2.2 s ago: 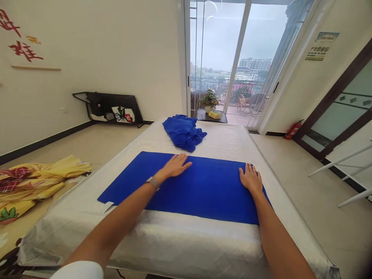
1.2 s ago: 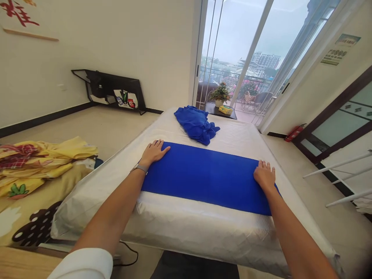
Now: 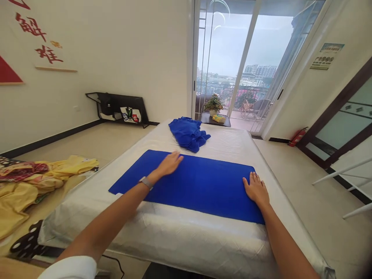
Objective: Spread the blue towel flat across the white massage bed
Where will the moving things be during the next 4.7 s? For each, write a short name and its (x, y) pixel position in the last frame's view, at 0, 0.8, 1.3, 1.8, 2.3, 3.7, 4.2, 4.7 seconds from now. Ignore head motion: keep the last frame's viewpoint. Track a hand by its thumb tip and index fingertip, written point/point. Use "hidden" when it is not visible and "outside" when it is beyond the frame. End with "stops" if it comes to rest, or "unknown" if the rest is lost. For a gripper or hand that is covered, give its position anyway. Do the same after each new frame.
left hand: (181, 158)/(178, 153) (150, 168)/(144, 160) (150, 168)/(145, 160) (150, 167)/(146, 159) (193, 183)/(192, 171) (142, 178)/(138, 167) (141, 179)/(139, 168) (136, 181)/(139, 171)

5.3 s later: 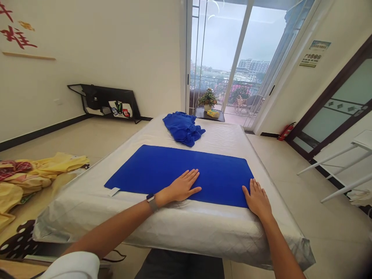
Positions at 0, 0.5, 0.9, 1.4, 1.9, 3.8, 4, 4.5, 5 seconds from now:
left hand: (199, 189)/(200, 174) (136, 176)/(131, 166) (137, 176)/(131, 165) (135, 177)/(131, 166) (172, 176)/(170, 165) (133, 174)/(129, 164) (134, 175)/(130, 164) (153, 171)/(149, 163) (167, 182)/(169, 170)
right hand: (244, 187)/(252, 180) (244, 188)/(253, 180) (217, 180)/(222, 172) (207, 182)/(213, 173) (239, 189)/(248, 181) unknown

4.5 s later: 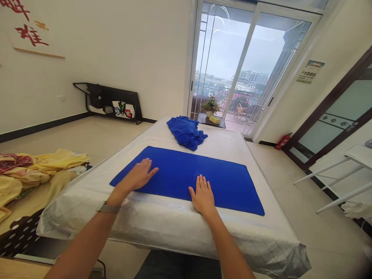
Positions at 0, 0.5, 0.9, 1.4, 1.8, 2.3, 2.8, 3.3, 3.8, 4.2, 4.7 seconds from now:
left hand: (158, 172)/(154, 164) (171, 184)/(172, 172) (136, 177)/(136, 167) (139, 176)/(136, 166) (139, 177)/(136, 166) (171, 170)/(168, 160) (180, 163)/(178, 155) (155, 154)/(150, 148) (155, 154)/(150, 149) (154, 154)/(150, 149) (158, 153)/(152, 147)
right hand: (190, 186)/(199, 177) (212, 190)/(217, 181) (249, 197)/(256, 191) (190, 176)/(196, 168) (220, 180)/(226, 173) (239, 182)/(245, 177) (239, 182)/(245, 177) (239, 182)/(245, 177) (195, 161)/(199, 157) (227, 167)/(231, 162) (237, 168)/(242, 165)

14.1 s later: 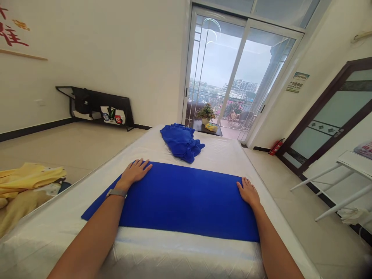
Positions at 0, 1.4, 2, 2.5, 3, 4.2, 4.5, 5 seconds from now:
left hand: (151, 166)/(149, 160) (148, 166)/(143, 161) (147, 167)/(143, 161) (172, 171)/(172, 166) (179, 173)/(177, 165) (149, 166)/(147, 160) (149, 166)/(147, 160) (173, 167)/(167, 160)
right hand: (237, 183)/(243, 178) (189, 175)/(194, 168) (238, 183)/(244, 178) (238, 183)/(244, 178) (238, 183)/(244, 178) (197, 177)/(202, 170) (235, 183)/(241, 178) (239, 184)/(244, 179)

